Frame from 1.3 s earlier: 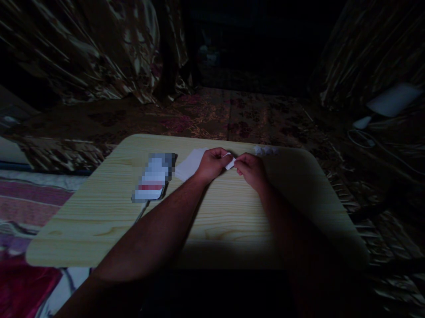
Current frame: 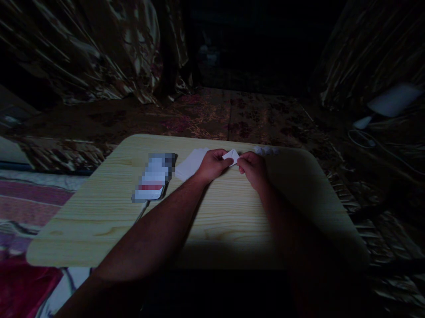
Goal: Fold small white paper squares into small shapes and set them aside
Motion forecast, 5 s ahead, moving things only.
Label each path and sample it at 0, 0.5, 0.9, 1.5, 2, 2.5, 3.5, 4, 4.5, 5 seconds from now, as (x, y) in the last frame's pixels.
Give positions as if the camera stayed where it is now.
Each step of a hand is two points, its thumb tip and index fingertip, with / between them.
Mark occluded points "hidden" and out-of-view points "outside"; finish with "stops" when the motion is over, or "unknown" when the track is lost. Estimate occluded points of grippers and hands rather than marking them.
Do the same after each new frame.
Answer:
left hand: (235, 161)/(230, 162) (235, 157)/(229, 161) (232, 155)/(229, 160) (233, 157)/(230, 161) (237, 158)/(236, 153) (241, 169)/(236, 154) (234, 161)/(235, 155) (232, 162)/(237, 158) (233, 162)/(236, 155) (231, 159)/(232, 157)

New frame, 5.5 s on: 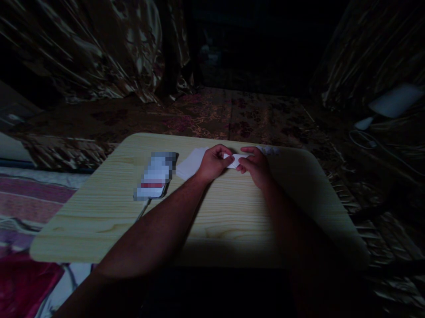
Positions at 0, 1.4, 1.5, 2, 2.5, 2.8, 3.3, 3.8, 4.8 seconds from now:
left hand: (237, 159)/(231, 156) (239, 163)/(234, 161) (239, 163)/(234, 162) (240, 165)/(234, 165) (240, 167)/(235, 167) (241, 168)/(234, 168) (242, 166)/(234, 168) (241, 164)/(234, 166) (234, 154)/(232, 156)
right hand: (239, 159)/(241, 151) (240, 156)/(240, 158) stops

